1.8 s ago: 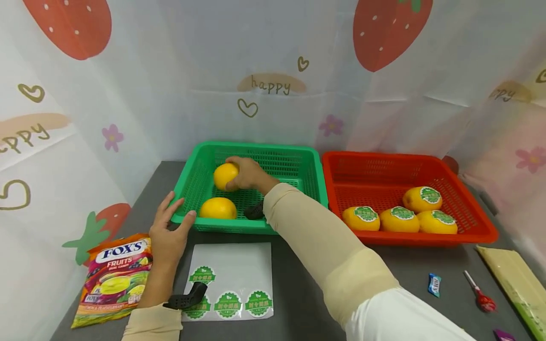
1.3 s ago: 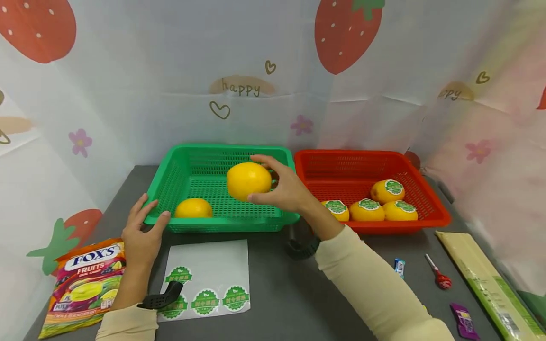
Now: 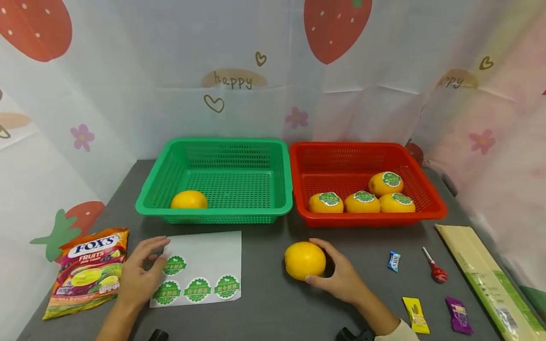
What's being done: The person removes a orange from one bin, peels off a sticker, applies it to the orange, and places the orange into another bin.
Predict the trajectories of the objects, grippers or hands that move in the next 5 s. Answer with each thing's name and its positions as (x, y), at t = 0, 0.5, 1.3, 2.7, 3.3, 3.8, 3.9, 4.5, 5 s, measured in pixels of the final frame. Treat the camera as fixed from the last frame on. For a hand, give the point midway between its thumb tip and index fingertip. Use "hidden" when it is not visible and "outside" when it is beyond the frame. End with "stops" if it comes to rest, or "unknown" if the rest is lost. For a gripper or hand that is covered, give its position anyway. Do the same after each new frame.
round green sticker: (174, 265) (177, 268) (183, 271) (308, 256) stops
left hand: (170, 240) (179, 253) (183, 255) (299, 242) (308, 251) (304, 246) (301, 243) (297, 241) (294, 243)
right hand: (300, 250) (302, 251) (303, 250) (301, 252) (301, 252) (306, 245) (306, 245) (327, 230) (413, 190)

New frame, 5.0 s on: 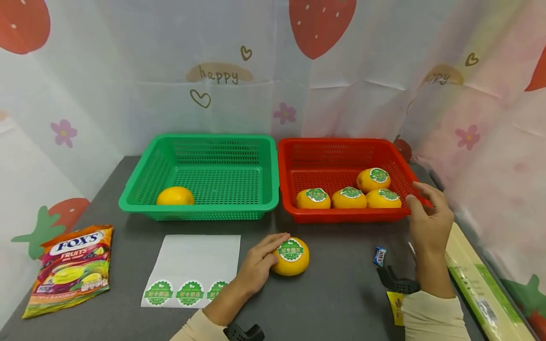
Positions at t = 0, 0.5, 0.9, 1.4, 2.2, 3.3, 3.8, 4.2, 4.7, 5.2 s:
orange: (290, 257) (290, 256) (290, 250) (317, 171) (336, 171) (338, 181) stops
round green sticker: (291, 250) (292, 251) (291, 244) (317, 161) (338, 163) (343, 175) stops
left hand: (280, 239) (290, 249) (291, 242) (313, 166) (332, 168) (318, 150) (182, 164) (144, 188) (146, 193) (148, 193)
right hand: (398, 186) (399, 197) (398, 197) (398, 199) (398, 199) (398, 199) (398, 199) (399, 198) (399, 170) (294, 142)

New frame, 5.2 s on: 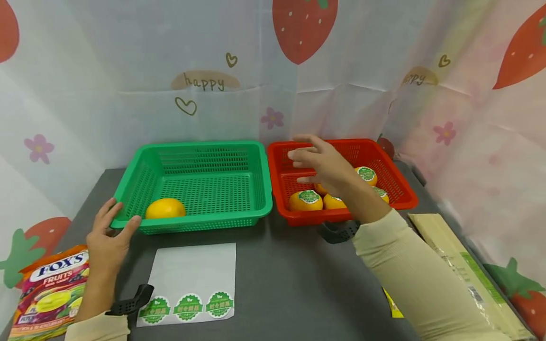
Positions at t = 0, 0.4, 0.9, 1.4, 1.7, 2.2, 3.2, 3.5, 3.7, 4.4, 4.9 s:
orange: (165, 210) (165, 210) (165, 210) (164, 210) (167, 209) (208, 192) (282, 260) (281, 254) stops
left hand: (137, 207) (136, 207) (137, 207) (136, 207) (135, 207) (134, 207) (136, 207) (133, 206) (143, 204) (217, 285) (215, 288)
right hand: (287, 147) (215, 171) (182, 191) (167, 203) (166, 203) (208, 188) (281, 242) (279, 244) (275, 249) stops

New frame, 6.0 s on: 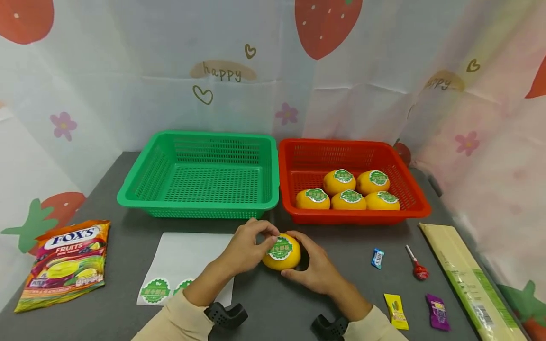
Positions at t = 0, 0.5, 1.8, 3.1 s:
orange: (281, 252) (281, 252) (281, 251) (303, 166)
round green sticker: (280, 248) (282, 247) (282, 246) (303, 160)
left hand: (275, 233) (279, 233) (274, 232) (300, 163)
right hand: (280, 246) (280, 245) (290, 234) (398, 199)

